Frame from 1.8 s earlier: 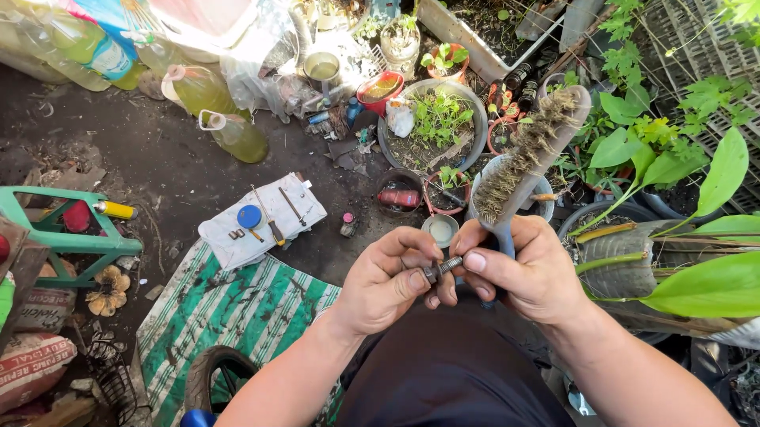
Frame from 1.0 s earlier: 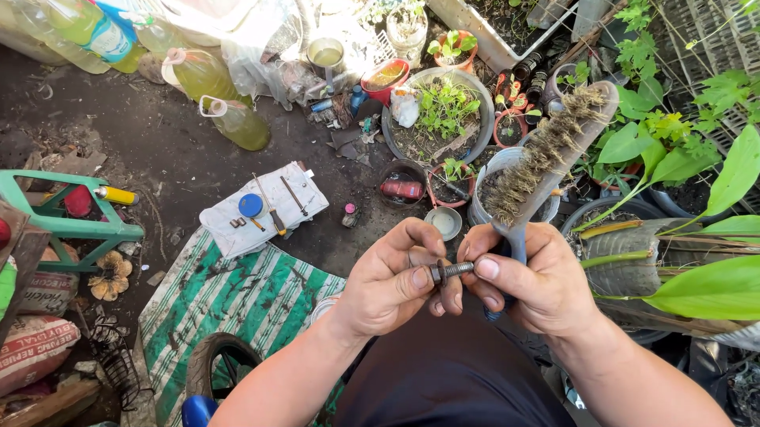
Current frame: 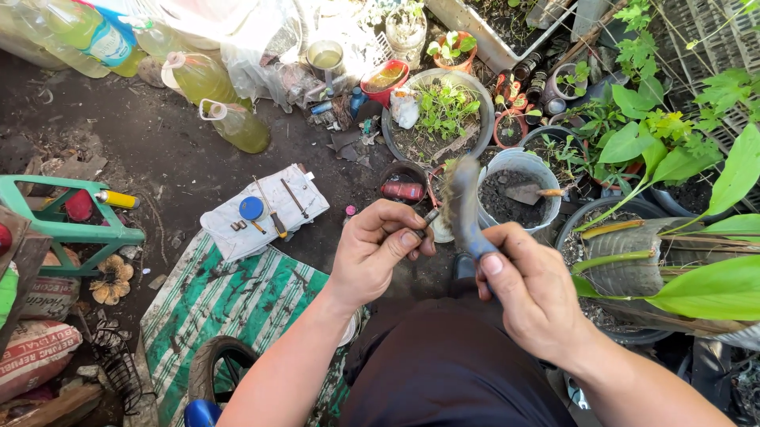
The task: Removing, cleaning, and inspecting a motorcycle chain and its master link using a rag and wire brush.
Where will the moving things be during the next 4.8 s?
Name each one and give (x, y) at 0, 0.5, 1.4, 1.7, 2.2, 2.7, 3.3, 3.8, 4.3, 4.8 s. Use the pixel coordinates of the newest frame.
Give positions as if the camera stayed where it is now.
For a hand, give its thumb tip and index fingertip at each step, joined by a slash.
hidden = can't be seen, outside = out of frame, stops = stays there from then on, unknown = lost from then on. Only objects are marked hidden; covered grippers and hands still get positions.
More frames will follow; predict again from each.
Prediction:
wire brush with blue-grey handle: (464, 218) (459, 217) (510, 185) (514, 185) (505, 187) (509, 189) (501, 188) (449, 219) (465, 223) (506, 183)
flanged metal bolt: (425, 222) (422, 226) (449, 258) (451, 258) (444, 262) (448, 258) (449, 247) (424, 218) (418, 207) (426, 231)
left hand: (414, 237)/(415, 225) (413, 238)/(418, 230) (433, 263)/(434, 250) (432, 264)/(434, 244) (432, 272)/(433, 252) (434, 266)/(432, 251) (439, 256)/(437, 243) (419, 222)/(420, 215) (409, 215)/(412, 210) (419, 232)/(417, 222)
right hand: (489, 257)/(472, 252) (475, 257)/(462, 257) (472, 250)/(465, 240) (474, 247)/(468, 241) (467, 252)/(464, 248) (470, 249)/(468, 247) (474, 241)/(470, 237) (480, 251)/(464, 249) (488, 247)/(477, 259) (491, 222)/(481, 223)

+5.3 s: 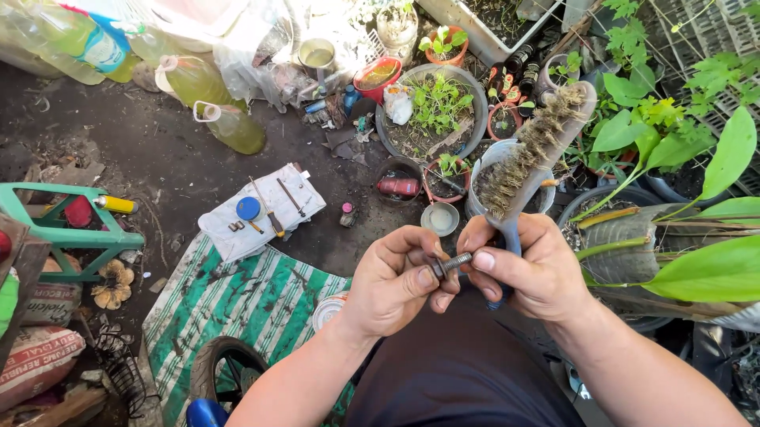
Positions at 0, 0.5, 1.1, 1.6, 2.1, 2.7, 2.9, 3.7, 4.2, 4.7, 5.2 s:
wire brush with blue-grey handle: (522, 181) (545, 186) (557, 175) (563, 177) (529, 175) (484, 203) (464, 226) (487, 220) (496, 194) (500, 213) (471, 211)
flanged metal bolt: (450, 263) (461, 267) (469, 260) (467, 264) (450, 259) (428, 242) (423, 236) (422, 236) (438, 242) (434, 265) (416, 242)
left hand: (432, 269)/(434, 253) (435, 271)/(441, 252) (439, 269)/(449, 247) (442, 279)/(456, 244) (428, 272)/(430, 251) (415, 250)/(419, 240) (414, 243)/(419, 238) (416, 238)/(420, 231) (418, 246)/(424, 233) (416, 271)/(426, 252) (406, 255)/(410, 246)
right hand: (482, 260)/(478, 251) (492, 269)/(491, 262) (504, 259)/(496, 250) (503, 261)/(493, 251) (480, 250)/(473, 240) (485, 240)/(464, 248) (481, 249)/(464, 255) (486, 255)/(474, 259) (464, 247)/(457, 229) (450, 264)/(445, 254) (476, 245)/(452, 250)

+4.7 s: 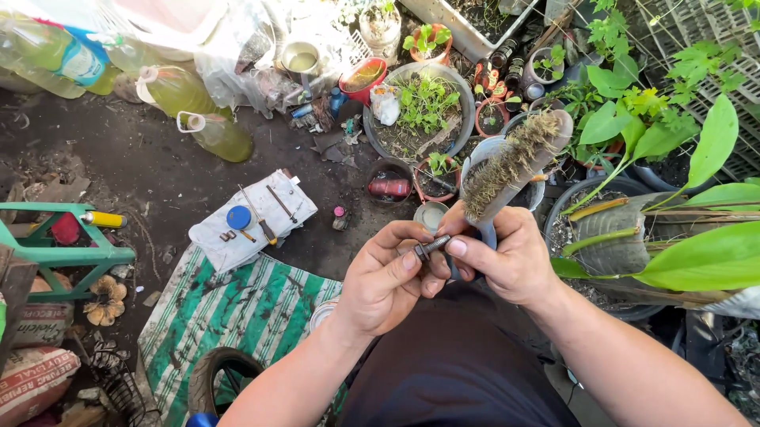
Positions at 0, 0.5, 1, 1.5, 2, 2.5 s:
wire brush with blue-grey handle: (499, 190) (468, 188) (426, 228) (441, 247) (479, 192) (487, 201)
flanged metal bolt: (432, 247) (414, 227) (406, 239) (387, 232) (414, 262) (417, 277)
left hand: (414, 254)/(424, 235) (405, 240)/(408, 231) (396, 239)/(400, 229) (381, 236)/(386, 224) (394, 265)/(403, 248) (397, 281)/(405, 262)
right hand: (448, 245)/(443, 235) (474, 222)/(450, 230) (454, 251)/(443, 257) (458, 263)/(461, 280) (435, 261)/(431, 246) (434, 274)/(435, 262)

